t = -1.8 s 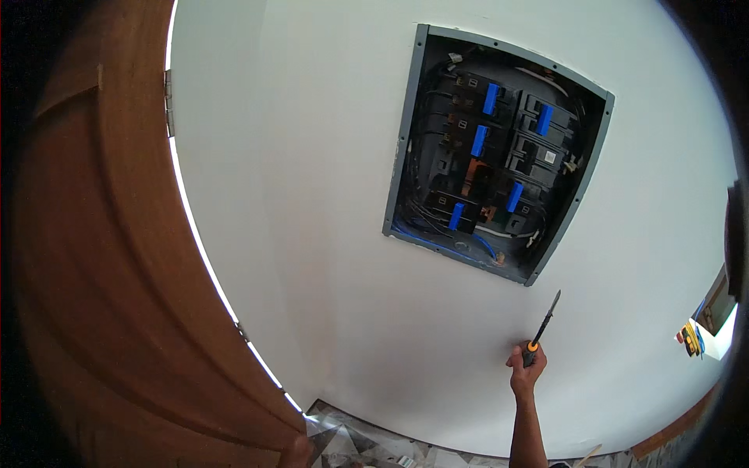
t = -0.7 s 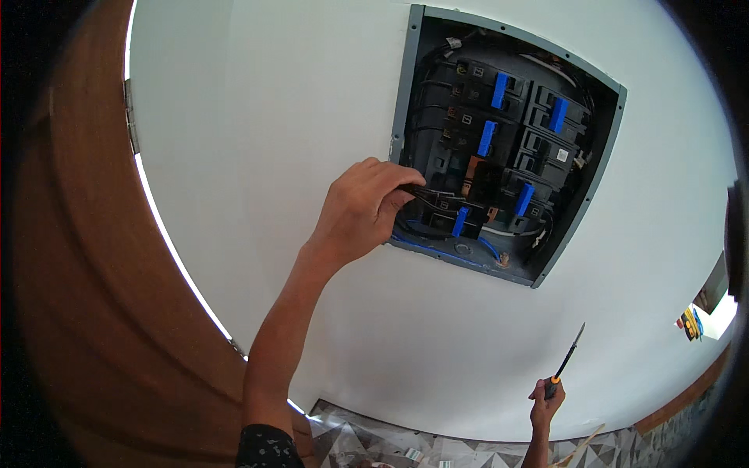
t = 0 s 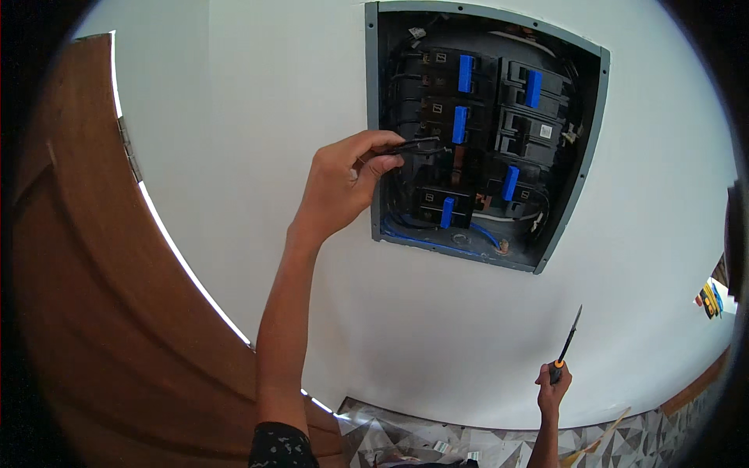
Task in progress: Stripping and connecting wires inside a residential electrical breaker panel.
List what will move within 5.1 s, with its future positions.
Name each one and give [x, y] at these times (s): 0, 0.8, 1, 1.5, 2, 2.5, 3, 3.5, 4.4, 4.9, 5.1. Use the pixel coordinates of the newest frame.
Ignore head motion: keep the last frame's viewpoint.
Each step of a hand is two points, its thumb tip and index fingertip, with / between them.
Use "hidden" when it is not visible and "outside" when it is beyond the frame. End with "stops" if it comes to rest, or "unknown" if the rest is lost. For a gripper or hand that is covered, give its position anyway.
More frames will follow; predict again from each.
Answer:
black and orange screwdriver: [566, 345] [557, 358] [557, 358] [557, 356] [555, 349] [556, 347] [543, 357] [539, 356] [530, 361] [530, 356] [507, 358]
bunch of black wires: [407, 146] [430, 207] [424, 173] [430, 137] [435, 159] [437, 180] stops
single black wire: [414, 243] [414, 243] [414, 243] [414, 243] [414, 243] [414, 243] [414, 243] [434, 262] [400, 275] [420, 267] [417, 264]
left hand: [394, 157]/[399, 145] [387, 205]/[407, 178] [384, 180]/[404, 155] [393, 142]/[410, 128] [401, 160]/[416, 142] [408, 260]/[402, 263] [425, 250]/[424, 240] [434, 231]/[432, 221] [413, 232]/[408, 226] [418, 225]/[418, 217] [399, 237]/[396, 228]
right hand: [545, 364]/[546, 374] [539, 373]/[540, 382] [539, 374]/[539, 381] [539, 373]/[539, 378] [537, 366]/[538, 372] [538, 365]/[540, 371] [525, 375]/[529, 382] [524, 373]/[530, 378] [516, 377]/[524, 381] [517, 371]/[524, 376] [509, 375]/[515, 374]

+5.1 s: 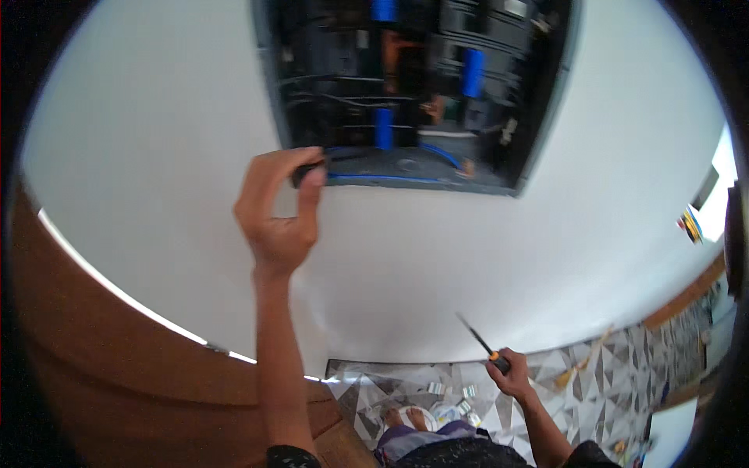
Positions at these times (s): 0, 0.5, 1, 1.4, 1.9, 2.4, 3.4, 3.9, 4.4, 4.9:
black and orange screwdriver: [485, 345] [528, 394] [558, 446] [556, 448] [554, 463] [546, 458] outside outside stops
left hand: [319, 168]/[313, 155] [461, 415]/[462, 407] [475, 467]/[475, 466] [483, 462]/[482, 460] [471, 455]/[470, 451] [482, 456]/[479, 452] outside/[477, 464] outside outside [490, 466]/[487, 462]
right hand: [487, 365]/[495, 363] [549, 410]/[553, 393] [566, 460]/[575, 443] [559, 463]/[565, 450] outside/[555, 465] outside/[541, 456] outside outside outside outside

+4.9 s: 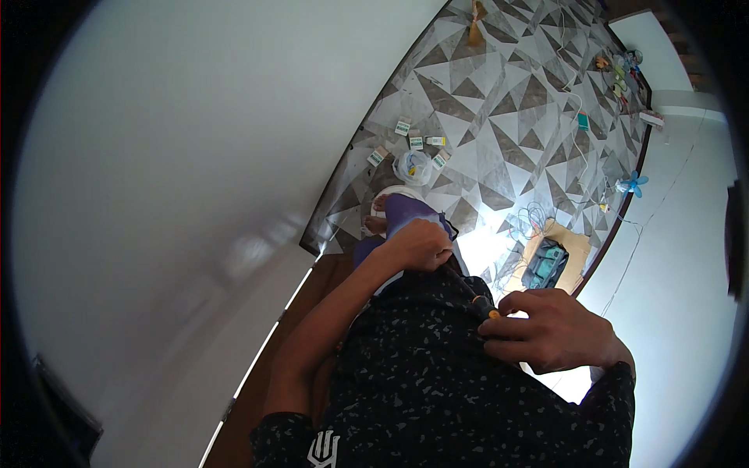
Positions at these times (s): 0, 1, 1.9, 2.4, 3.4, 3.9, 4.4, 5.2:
black and orange screwdriver: [480, 304] [477, 298] [470, 288] [470, 287] [462, 286] hidden hidden hidden
red and black wire stripper: hidden hidden hidden hidden hidden hidden [342, 319] [245, 359]
left hand: [443, 253]/[434, 251] [430, 253]/[433, 248] [449, 237]/[453, 231] [441, 238]/[445, 233] [431, 247]/[433, 239] [280, 279]/[272, 253] [342, 305]/[338, 303] [345, 326]/[335, 315]
right hand: [510, 353]/[493, 342] [497, 341]/[501, 328] [490, 321]/[492, 311] [490, 319]/[498, 312] [475, 303]/[462, 289] [511, 291]/[465, 266] [352, 314]/[342, 325] [247, 359]/[246, 342]

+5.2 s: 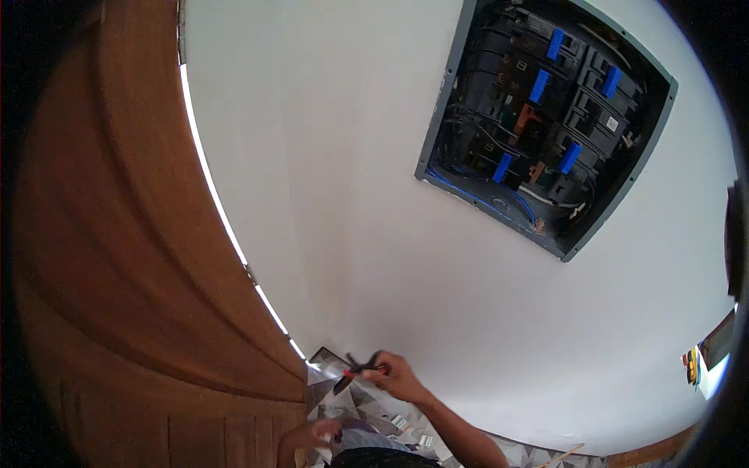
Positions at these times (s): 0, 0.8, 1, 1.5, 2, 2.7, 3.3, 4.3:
red and black wire stripper: [356, 371] [464, 379] [470, 383] [469, 385] [471, 376] [472, 286] [470, 307] [455, 236]
single black wire: [454, 173] [454, 173] [454, 173] [458, 181] [444, 173] [443, 165] [435, 177] [453, 187]
left hand: [335, 434]/[340, 424] [431, 338]/[434, 328] [437, 223]/[437, 210] [453, 184]/[457, 174] [441, 173]/[447, 172] [447, 175]/[450, 165] [433, 179]/[439, 171] [457, 191]/[456, 188]
right hand: [362, 377]/[374, 378] [439, 401]/[441, 356] [447, 402]/[451, 356] [443, 403]/[456, 361] [446, 385]/[457, 353] [443, 298]/[452, 270] [445, 317]/[458, 289] [431, 244]/[430, 225]

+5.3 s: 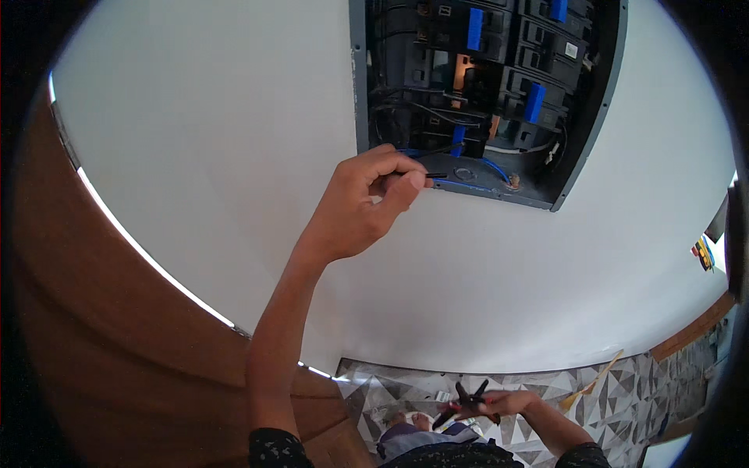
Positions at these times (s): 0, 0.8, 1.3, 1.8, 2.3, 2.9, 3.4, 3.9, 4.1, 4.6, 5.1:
red and black wire stripper: [468, 404] [461, 320] [430, 246] [428, 242] [424, 240] [426, 236] [426, 235] [423, 235] [423, 235] [425, 234] [417, 234]
single black wire: [426, 175] [429, 187] [421, 192] [422, 195] [421, 196] [416, 193] [419, 193] [416, 192] [417, 193] stops
left hand: [420, 180]/[419, 185] [421, 190]/[418, 192] [418, 200]/[413, 197] [419, 203]/[419, 197] [417, 204]/[415, 199] [420, 201]/[419, 197] [418, 201]/[420, 198] [418, 200]/[419, 195] [420, 200]/[420, 196] [419, 202]/[417, 198] [421, 251]/[393, 204]
right hand: [473, 405]/[465, 412] [426, 332]/[428, 324] [404, 269]/[396, 254] [400, 259]/[396, 254] [394, 256]/[395, 250] [397, 248]/[404, 243] [400, 241]/[406, 243] [397, 242]/[403, 241] [398, 241]/[404, 240] [400, 236]/[407, 241] [391, 237]/[401, 237]

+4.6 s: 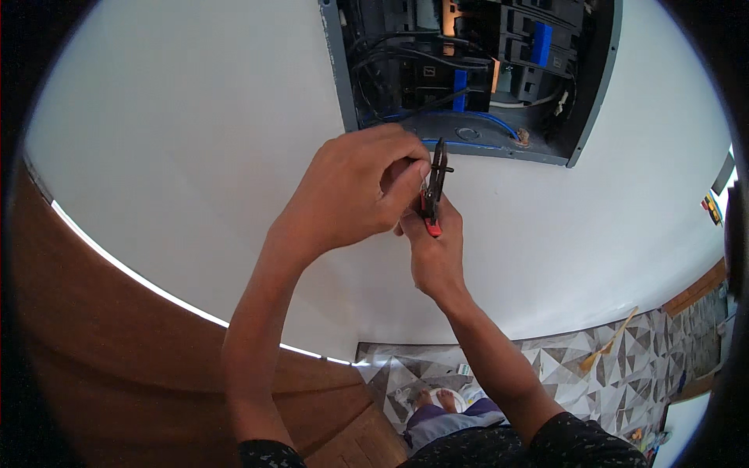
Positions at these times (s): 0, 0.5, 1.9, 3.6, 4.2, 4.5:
red and black wire stripper: [431, 207] [421, 208] [473, 250] [420, 446] [444, 449] [433, 455]
single black wire: [423, 165] [404, 169] [404, 161] hidden hidden [371, 123]
left hand: [420, 170]/[416, 167] [429, 227]/[391, 177] [414, 171]/[418, 167] [426, 465]/[424, 460] [446, 467]/outside [432, 467]/[426, 466]
right hand: [402, 213]/[411, 217] [393, 215]/[404, 214] [439, 254]/[440, 244] [436, 442]/[427, 437] [450, 446]/[441, 449] [441, 450]/[432, 453]

